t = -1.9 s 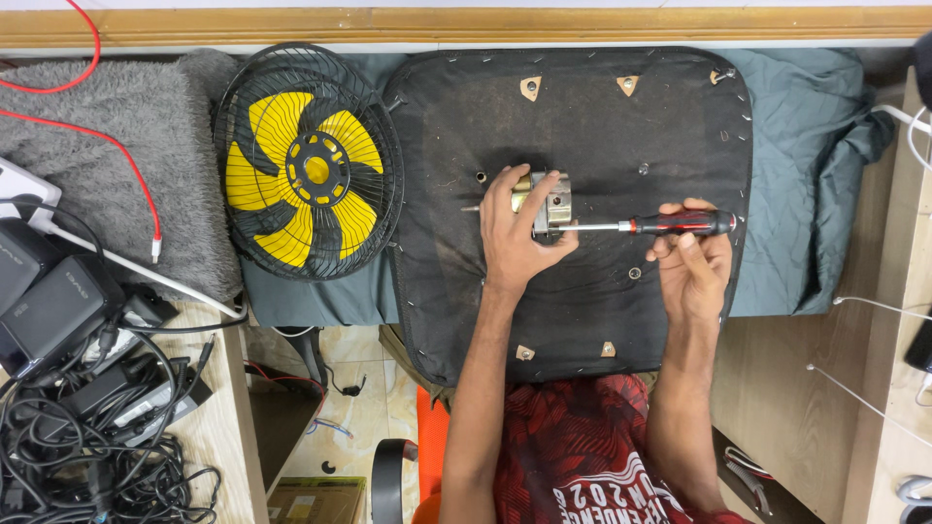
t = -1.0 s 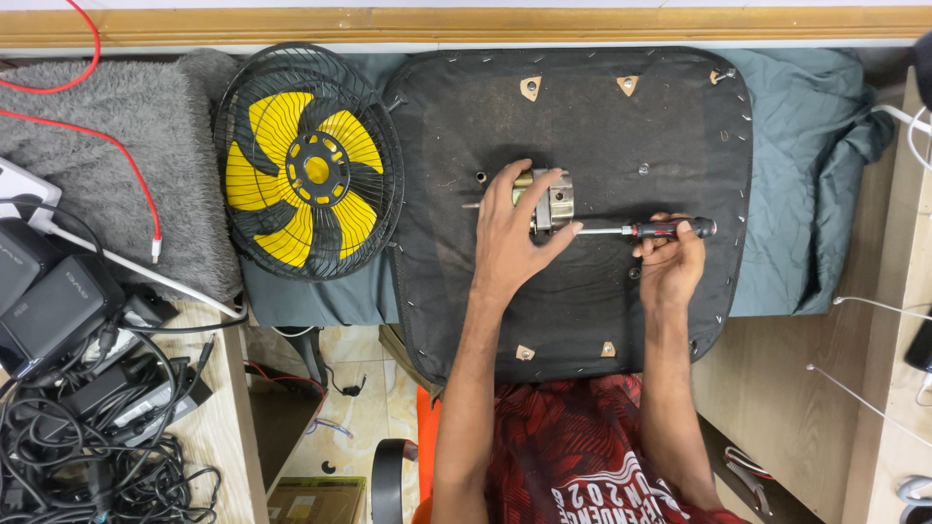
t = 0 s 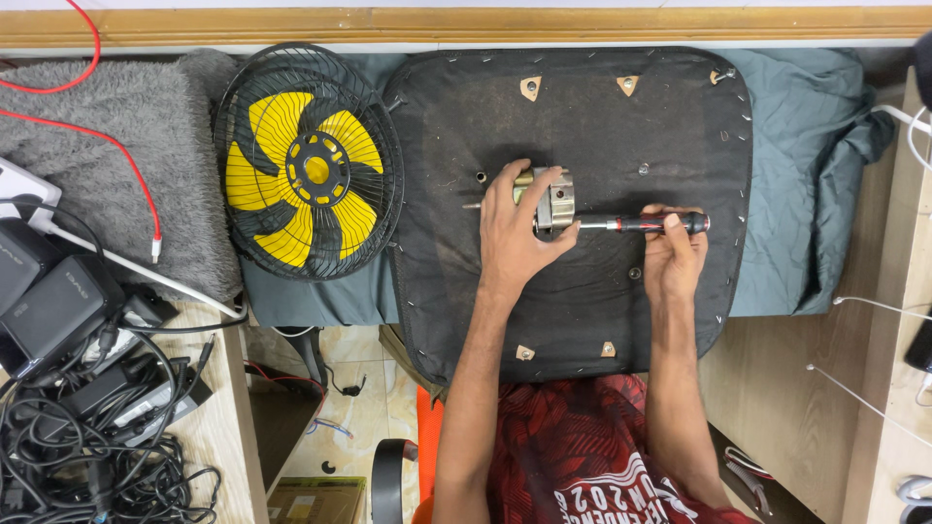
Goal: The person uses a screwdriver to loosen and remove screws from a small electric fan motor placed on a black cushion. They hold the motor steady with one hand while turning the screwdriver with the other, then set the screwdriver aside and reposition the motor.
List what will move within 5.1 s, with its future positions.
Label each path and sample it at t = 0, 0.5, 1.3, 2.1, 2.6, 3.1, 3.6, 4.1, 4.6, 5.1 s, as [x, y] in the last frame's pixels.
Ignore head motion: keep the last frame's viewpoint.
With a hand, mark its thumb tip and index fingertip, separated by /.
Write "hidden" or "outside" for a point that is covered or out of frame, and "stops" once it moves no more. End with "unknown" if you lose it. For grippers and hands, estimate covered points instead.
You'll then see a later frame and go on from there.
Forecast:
left hand: [574, 225]/[556, 170] [575, 227]/[554, 170] [575, 228]/[555, 170] [576, 229]/[556, 170] [575, 227]/[555, 169] [575, 228]/[550, 168] [573, 231]/[507, 202] [552, 251]/[501, 224] [549, 237]/[523, 241] [545, 240]/[531, 243]
right hand: [671, 214]/[671, 207] [671, 209]/[666, 198] [660, 219]/[658, 196] [651, 222]/[651, 198] [654, 222]/[652, 197] [658, 217]/[655, 192] [653, 224]/[662, 192] [651, 227]/[663, 201] stops

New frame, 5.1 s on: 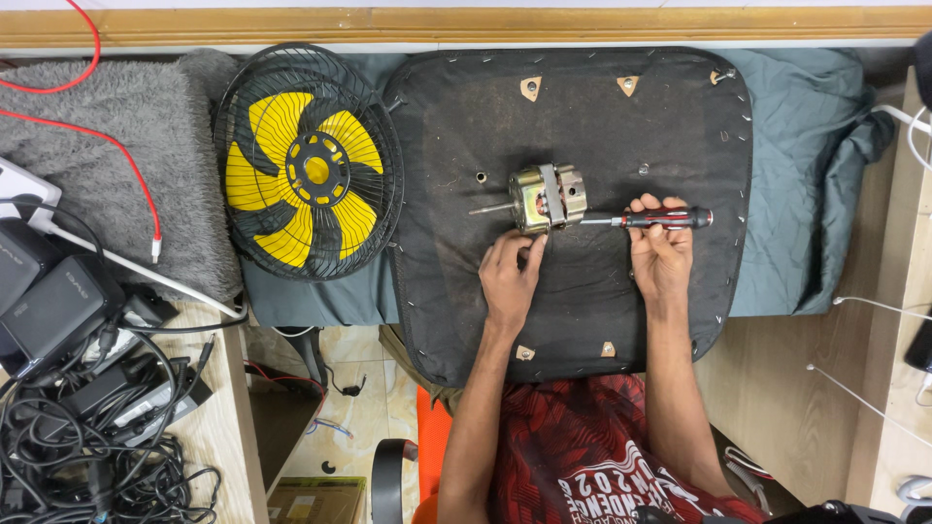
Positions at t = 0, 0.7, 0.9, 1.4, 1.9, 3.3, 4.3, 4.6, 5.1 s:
left hand: [543, 240]/[529, 243] [543, 241]/[529, 252] [543, 242]/[529, 251] [582, 266]/[574, 259] [586, 231]/[594, 213] [591, 228]/[589, 215] stops
right hand: [654, 226]/[666, 204] [653, 225]/[660, 209] [654, 227]/[663, 201] [654, 222]/[660, 202] [654, 224]/[664, 209] [645, 229]/[648, 211] [652, 234]/[654, 208] [654, 236]/[650, 212] [647, 232]/[650, 218]

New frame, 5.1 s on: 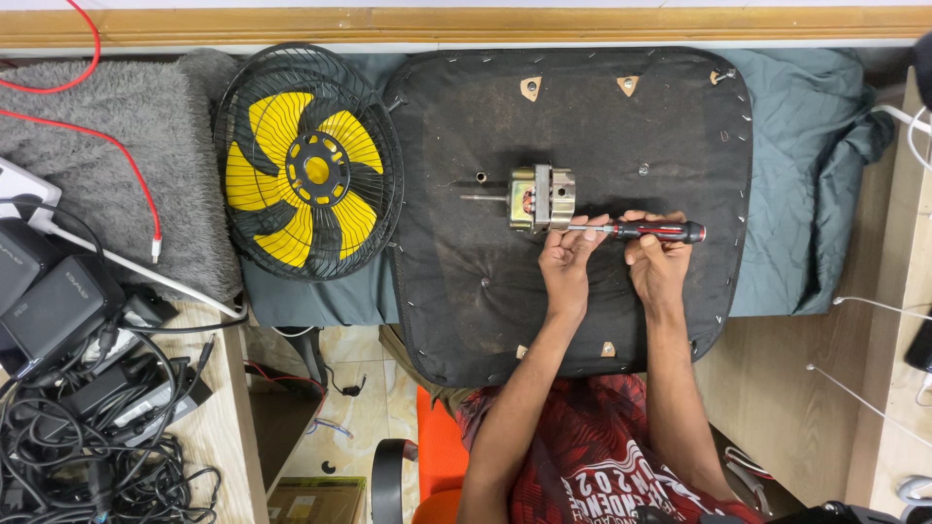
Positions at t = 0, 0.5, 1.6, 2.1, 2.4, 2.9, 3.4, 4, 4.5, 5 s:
red and black screwdriver: [632, 230] [632, 227] [632, 227] [632, 228] [631, 231] [633, 231] [632, 232] [631, 231] [630, 228] [654, 229]
left hand: [591, 230]/[587, 218] [592, 231]/[588, 218] [597, 227]/[591, 221] [597, 227]/[599, 221] [600, 236]/[600, 224] [600, 236]/[605, 224] [598, 235]/[600, 224] [598, 238]/[601, 228] [599, 235]/[602, 226] [596, 262]/[557, 261]
right hand: [647, 232]/[650, 217] [645, 231]/[649, 211] [648, 232]/[657, 212] [647, 234]/[652, 211] [644, 237]/[649, 220] [654, 238]/[654, 214] [645, 237]/[653, 216] [645, 235]/[649, 213] [654, 234]/[651, 205] [694, 225]/[669, 216]

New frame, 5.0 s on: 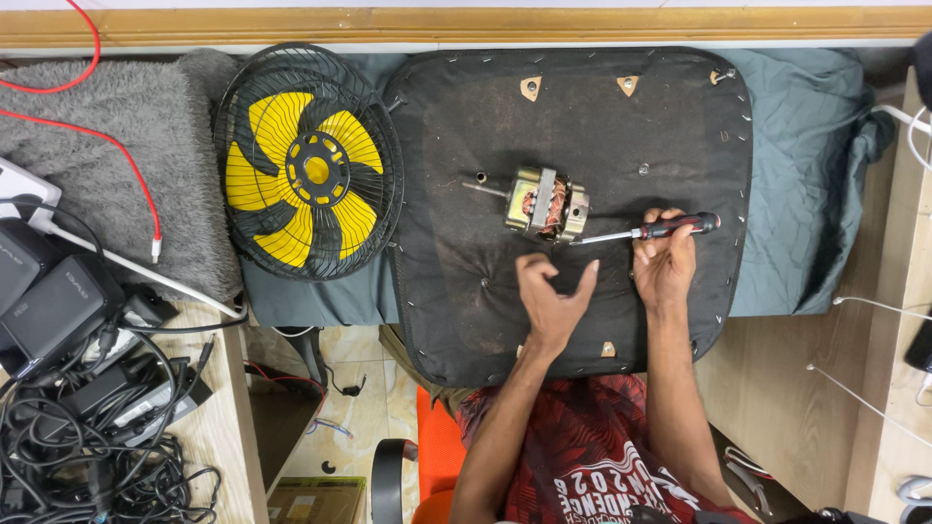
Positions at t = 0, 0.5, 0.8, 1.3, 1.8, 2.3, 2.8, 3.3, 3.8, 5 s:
red and black screwdriver: [652, 230] [648, 230] [649, 232] [659, 224] [656, 229] [644, 234] [633, 241] [636, 241] [642, 230] [641, 228]
left hand: [595, 263]/[556, 262] [584, 231]/[502, 200] [572, 227]/[508, 199] [574, 227]/[507, 202] [572, 230]/[512, 199] [579, 224]/[511, 198] [572, 223]/[510, 199] [571, 228]/[510, 203] [575, 235]/[513, 204] [575, 235]/[514, 204]
right hand: [692, 226]/[667, 217] [684, 226]/[662, 215] [693, 226]/[664, 217] [712, 227]/[679, 216] [707, 226]/[675, 216] [680, 239]/[663, 221] [660, 248]/[650, 231] [661, 246]/[651, 232] [677, 230]/[658, 216] [668, 239]/[665, 212]

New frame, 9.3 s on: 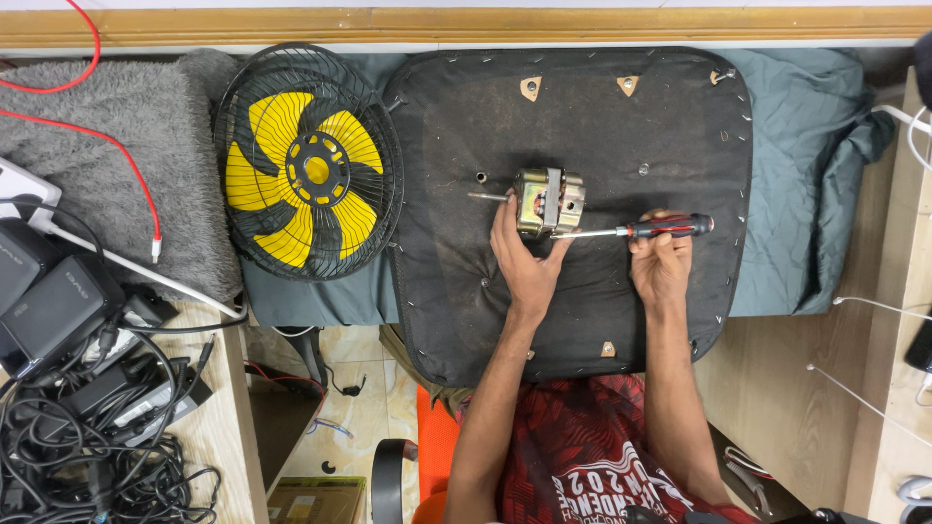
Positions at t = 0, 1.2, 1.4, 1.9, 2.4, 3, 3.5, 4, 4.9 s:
right hand: [665, 233]/[662, 215] [707, 229]/[675, 226] [699, 230]/[671, 222] [691, 234]/[671, 220] [677, 236]/[664, 218] [713, 229]/[683, 210] [686, 235]/[685, 207] [680, 236]/[681, 214] [681, 240]/[689, 205]

